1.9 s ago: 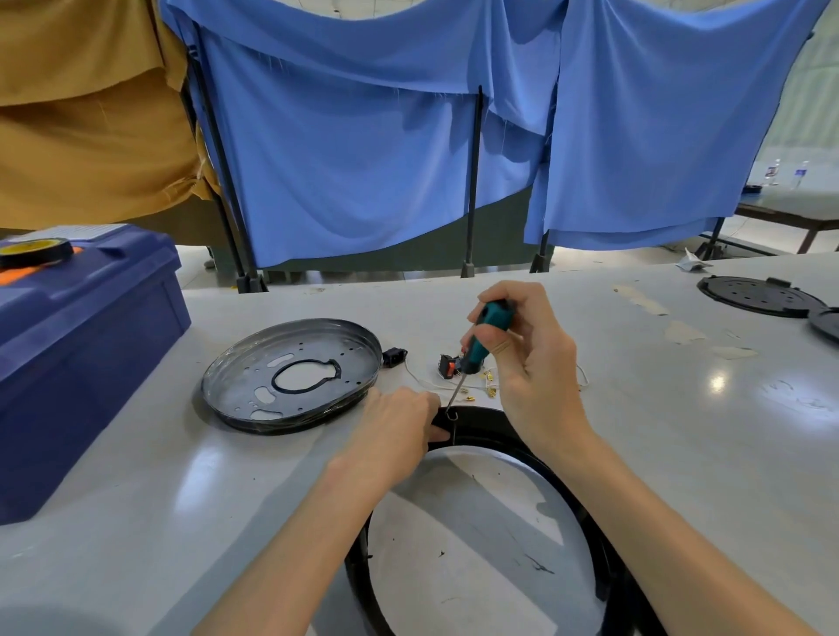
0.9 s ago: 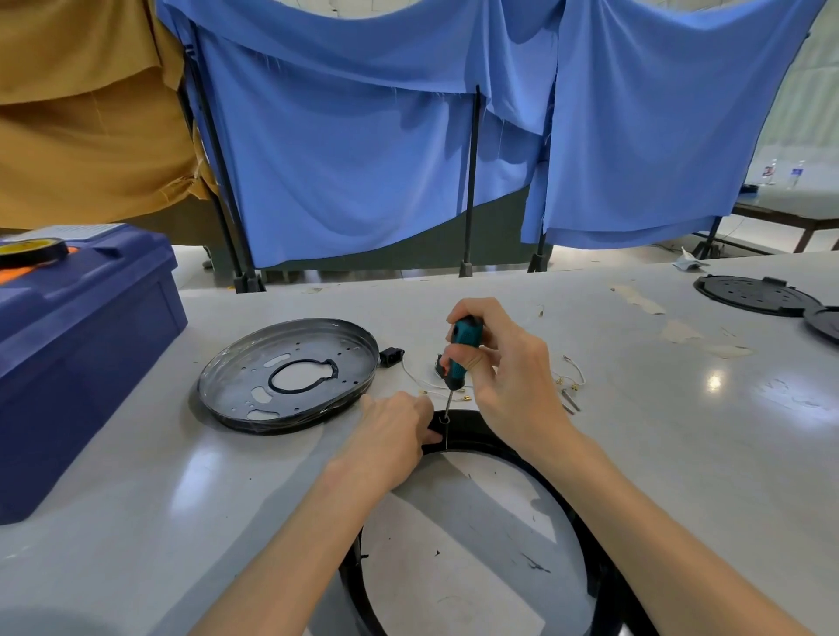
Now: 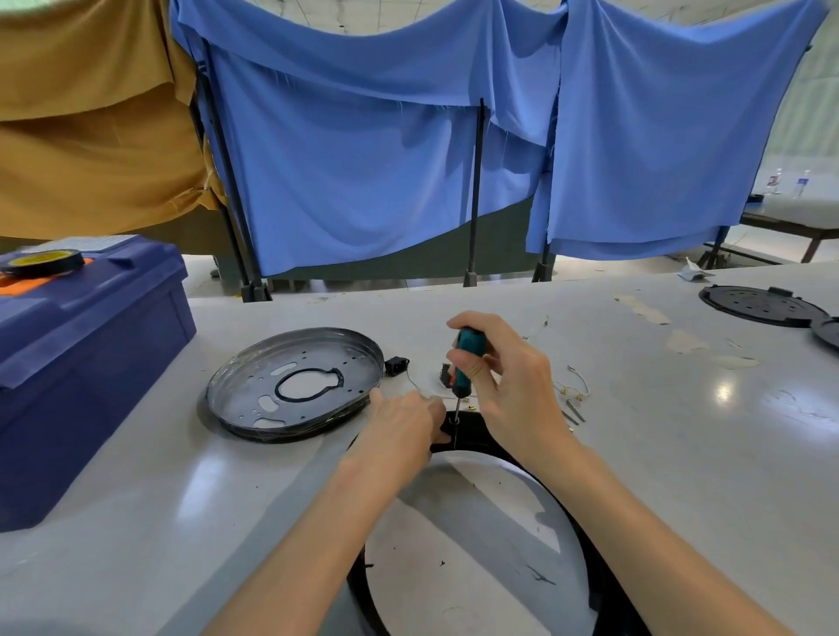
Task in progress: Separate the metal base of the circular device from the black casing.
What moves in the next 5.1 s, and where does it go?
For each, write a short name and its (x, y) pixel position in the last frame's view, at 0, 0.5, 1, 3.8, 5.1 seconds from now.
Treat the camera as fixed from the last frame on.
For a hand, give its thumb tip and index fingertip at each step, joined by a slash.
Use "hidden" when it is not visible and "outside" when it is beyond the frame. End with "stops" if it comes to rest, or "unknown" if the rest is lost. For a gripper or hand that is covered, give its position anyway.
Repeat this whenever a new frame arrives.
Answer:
black plastic ring casing: (488, 535) (476, 524) (338, 429) (352, 383) (513, 421)
teal-handled screwdriver: (463, 379) (598, 308) (538, 433) (524, 474) (500, 489)
thin hooked metal wire: (455, 433) hidden hidden hidden (459, 457)
left hand: (432, 421)/(426, 422) (429, 426)/(428, 426) (457, 411)/(465, 405) (424, 460)/(430, 472) (409, 433)/(402, 441)
right hand: (454, 348)/(451, 323) (647, 256)/(659, 253) (477, 386)/(483, 396) (460, 423)/(468, 432) (455, 437)/(439, 440)

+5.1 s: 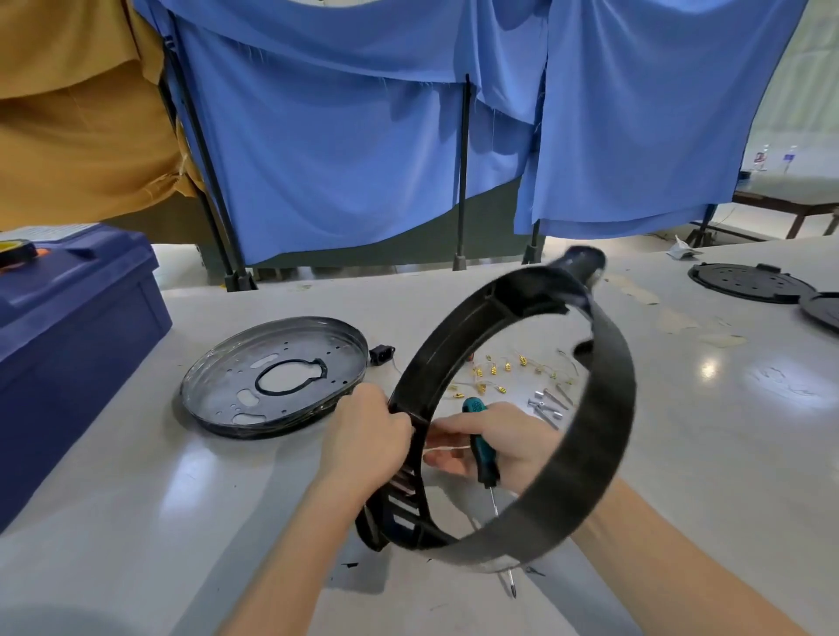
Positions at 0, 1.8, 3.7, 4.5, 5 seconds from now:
black plastic ring casing: (501, 409) (489, 477) (504, 441) (501, 457) (499, 467)
teal-handled screwdriver: (489, 479) (588, 419) (383, 354) (375, 384) (471, 313)
left hand: (394, 425)/(386, 434) (383, 433)/(388, 459) (383, 446)/(404, 430) unknown
right hand: (442, 427)/(425, 430) (578, 350)/(574, 359) (350, 341)/(402, 342) (348, 369)/(387, 370) (445, 267)/(477, 316)

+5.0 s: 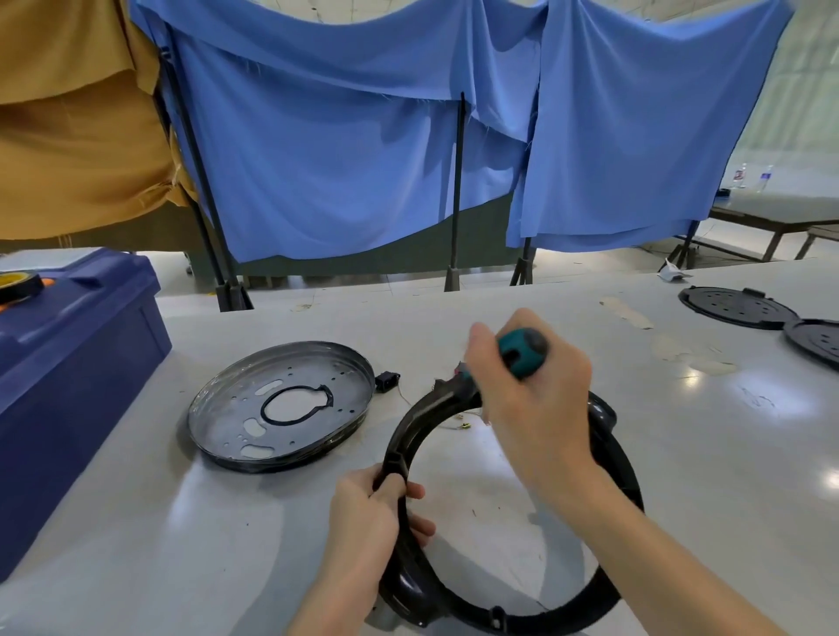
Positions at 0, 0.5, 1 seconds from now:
black plastic ring casing: (511, 505) (440, 544) (432, 548)
teal-handled screwdriver: (496, 370) (578, 359) (606, 418)
left hand: (396, 490)/(417, 497) (347, 499)/(363, 464) (340, 487)/(351, 462)
right hand: (473, 327)/(499, 369) (587, 360)/(572, 360) (611, 428)/(613, 412)

